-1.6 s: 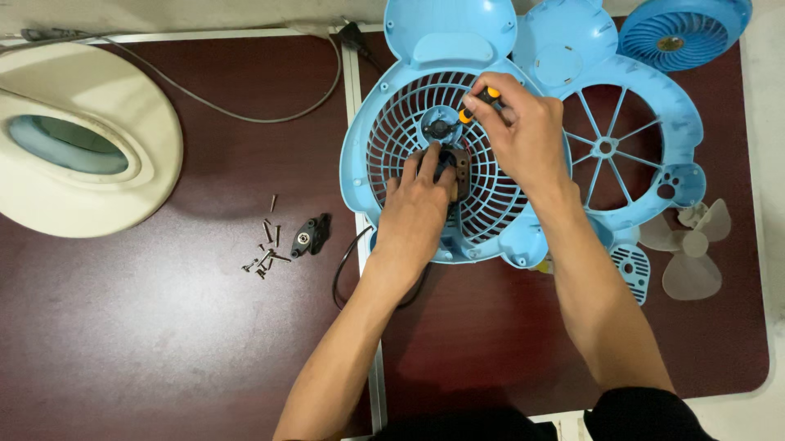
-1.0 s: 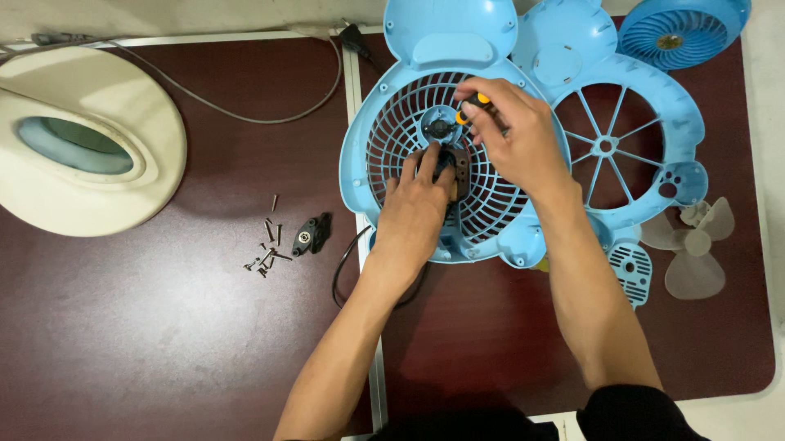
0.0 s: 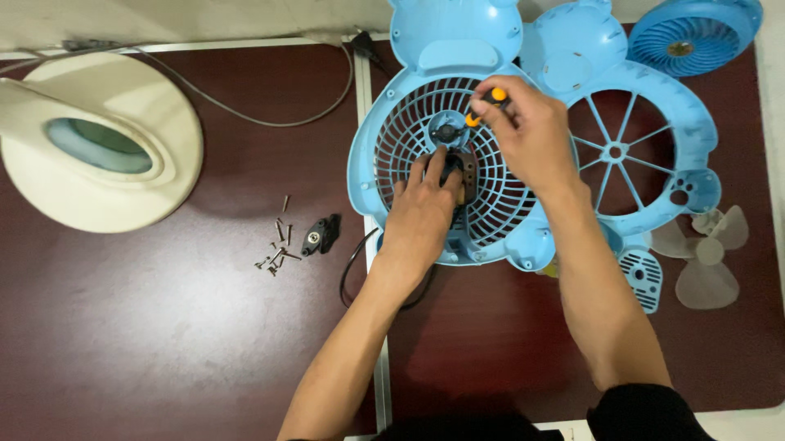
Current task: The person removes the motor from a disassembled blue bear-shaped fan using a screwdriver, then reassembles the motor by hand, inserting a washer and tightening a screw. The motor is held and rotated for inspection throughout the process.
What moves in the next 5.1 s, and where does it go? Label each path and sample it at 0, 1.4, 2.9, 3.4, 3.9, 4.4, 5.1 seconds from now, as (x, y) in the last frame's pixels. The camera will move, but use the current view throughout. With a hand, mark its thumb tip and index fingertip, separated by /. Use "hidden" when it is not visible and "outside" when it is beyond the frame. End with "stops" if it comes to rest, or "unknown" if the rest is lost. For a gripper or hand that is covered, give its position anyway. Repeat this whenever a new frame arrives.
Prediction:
black and orange screwdriver: (483, 110) (532, 154) (630, 168) (574, 208) (594, 215) (553, 242) (545, 283)
fan motor with copper coil: (462, 178) (465, 180) (455, 193) stops
left hand: (438, 205)/(455, 170) (446, 204)/(443, 143) (466, 264)/(459, 254) (458, 261)/(461, 238) (455, 258)/(460, 237) (457, 255)/(459, 234) (465, 259)/(461, 237)
right hand: (477, 106)/(480, 92) (528, 141)/(530, 125) (629, 183)/(654, 180) (577, 208)/(588, 207) (590, 217)/(605, 222) (535, 240)/(553, 241) (530, 174)/(537, 166)

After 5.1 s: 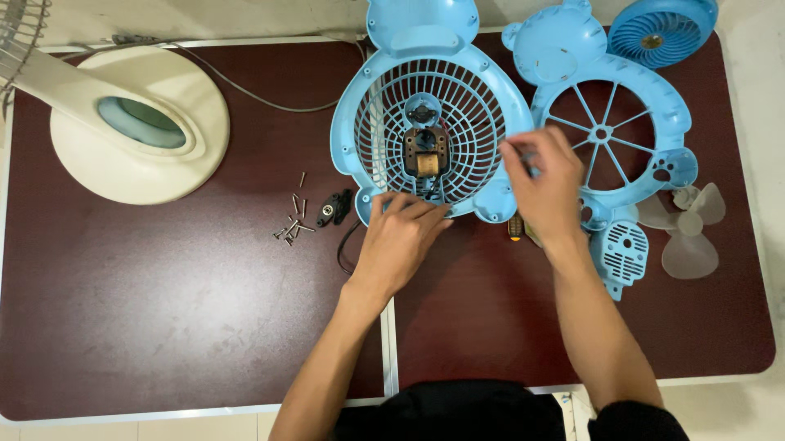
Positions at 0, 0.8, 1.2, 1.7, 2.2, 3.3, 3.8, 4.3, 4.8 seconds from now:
fan motor with copper coil: (427, 153) (424, 160) (433, 160) (432, 160) (428, 149) (421, 128) (422, 127) (416, 133) (427, 128)
left hand: (448, 226)/(444, 207) (418, 183)/(411, 172) (430, 188)/(413, 127) (422, 190)/(419, 133) (423, 185)/(411, 127) (427, 163)/(398, 109) (428, 161)/(395, 104) (420, 167)/(390, 114) (433, 163)/(408, 94)
right hand: (504, 149)/(510, 142) (446, 143)/(445, 128) (456, 141)/(446, 121) (458, 134)/(451, 119) (457, 130)/(456, 125) (457, 129)/(456, 125) (440, 156)/(430, 148) (460, 138)/(458, 123) (438, 168)/(428, 82)

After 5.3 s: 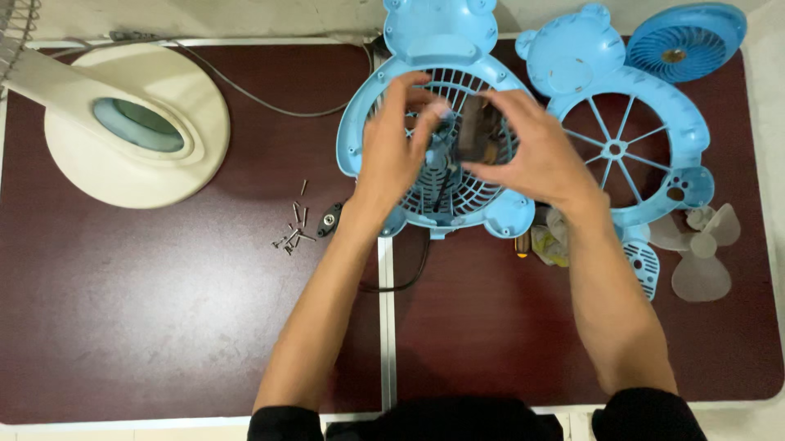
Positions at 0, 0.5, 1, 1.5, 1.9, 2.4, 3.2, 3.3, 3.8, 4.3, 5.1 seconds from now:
fan motor with copper coil: (481, 130) (507, 123) (501, 123) (500, 123) (502, 123) (492, 125) (487, 123) stops
left hand: (441, 111)/(425, 77) (451, 177)/(444, 147) (443, 177)/(452, 151) (424, 171)/(438, 159) (432, 188)/(442, 163) (436, 188)/(450, 181) (432, 194)/(439, 194) (434, 193)/(440, 194) (439, 194)/(443, 181) (431, 198)/(433, 198) (428, 200)/(436, 199)
right hand: (468, 172)/(481, 92) (481, 155)/(510, 84) (477, 153)/(510, 86) (475, 151)/(514, 88) (475, 151)/(516, 86) (469, 155)/(504, 88) stops

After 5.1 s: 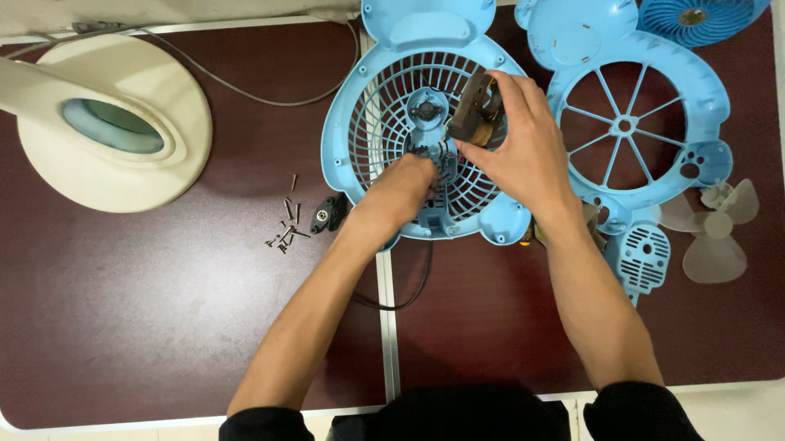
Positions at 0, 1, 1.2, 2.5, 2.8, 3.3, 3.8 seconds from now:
fan motor with copper coil: (476, 109) (477, 109) (475, 110) (472, 118) (471, 118) (475, 119) (457, 133)
left hand: (422, 190)/(429, 189) (440, 218)/(424, 213) (422, 216)/(426, 198) (436, 200)/(430, 174) (438, 203)/(428, 184) (443, 205)/(433, 178) (394, 156)/(411, 120)
right hand: (457, 145)/(493, 73) (458, 145)/(491, 74) (458, 147)/(487, 76) (453, 152)/(487, 77) (452, 153)/(486, 77) (451, 155)/(485, 80) (451, 172)/(462, 97)

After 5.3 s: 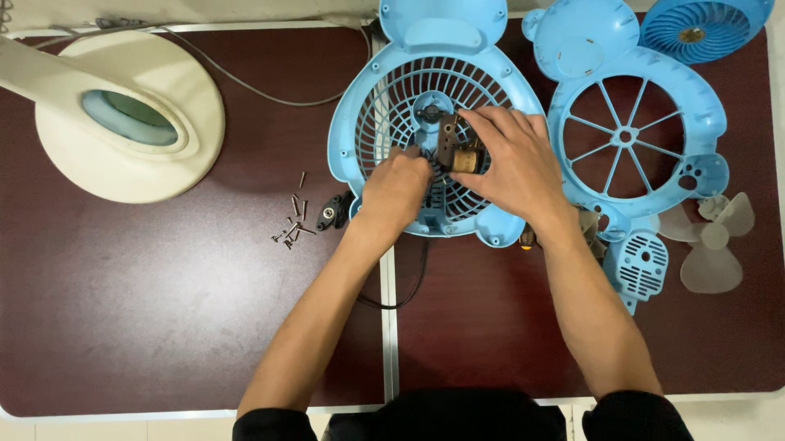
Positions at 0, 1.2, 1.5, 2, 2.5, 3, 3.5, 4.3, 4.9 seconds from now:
blue bear-shaped fan housing with dense grille: (438, 130) (438, 130) (438, 130) (438, 130) (437, 128) (455, 119) (448, 113) stops
fan motor with copper coil: (460, 146) (444, 153) (445, 163) (448, 166) (470, 150) (457, 157) (454, 158) (464, 156) (476, 150)
left hand: (414, 180)/(422, 178) (419, 153)/(417, 130) (422, 158)/(422, 139) (426, 161)/(425, 144) (348, 162)/(334, 134) (368, 161)/(365, 137) (288, 181)/(286, 168) (305, 202)/(310, 191) (333, 222)/(318, 196)
right hand: (456, 181)/(463, 113) (432, 201)/(453, 108) (445, 203)/(454, 122) (448, 200)/(451, 133) (455, 183)/(480, 115) (444, 190)/(464, 122) (439, 193)/(462, 123) (449, 189)/(471, 124) (455, 182)/(491, 114)

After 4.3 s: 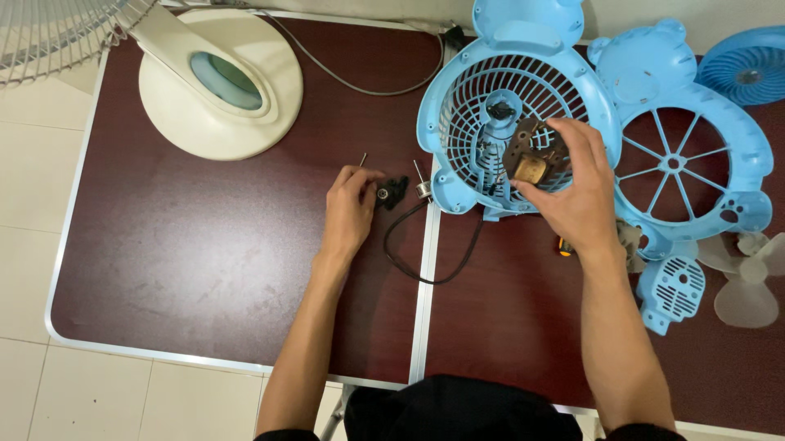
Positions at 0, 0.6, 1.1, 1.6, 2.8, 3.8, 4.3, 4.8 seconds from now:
fan motor with copper coil: (536, 152) (549, 147) (541, 151) (541, 153) (541, 157) (541, 169) stops
black bearing bracket: (383, 194) (383, 194) (380, 195) (370, 192) (469, 136) (510, 139) (518, 141) (520, 139)
left hand: (374, 183)/(380, 173) (392, 208)/(382, 182) (388, 209)/(379, 180) (380, 200)/(375, 173) (467, 150)/(467, 121) (503, 143)/(505, 125) (513, 143)/(526, 130) (508, 147)/(518, 137)
right hand: (515, 183)/(550, 122) (521, 177)/(571, 114) (516, 180)/(560, 119) (515, 181)/(560, 121) (518, 188)/(563, 125) (524, 201)/(564, 132) stops

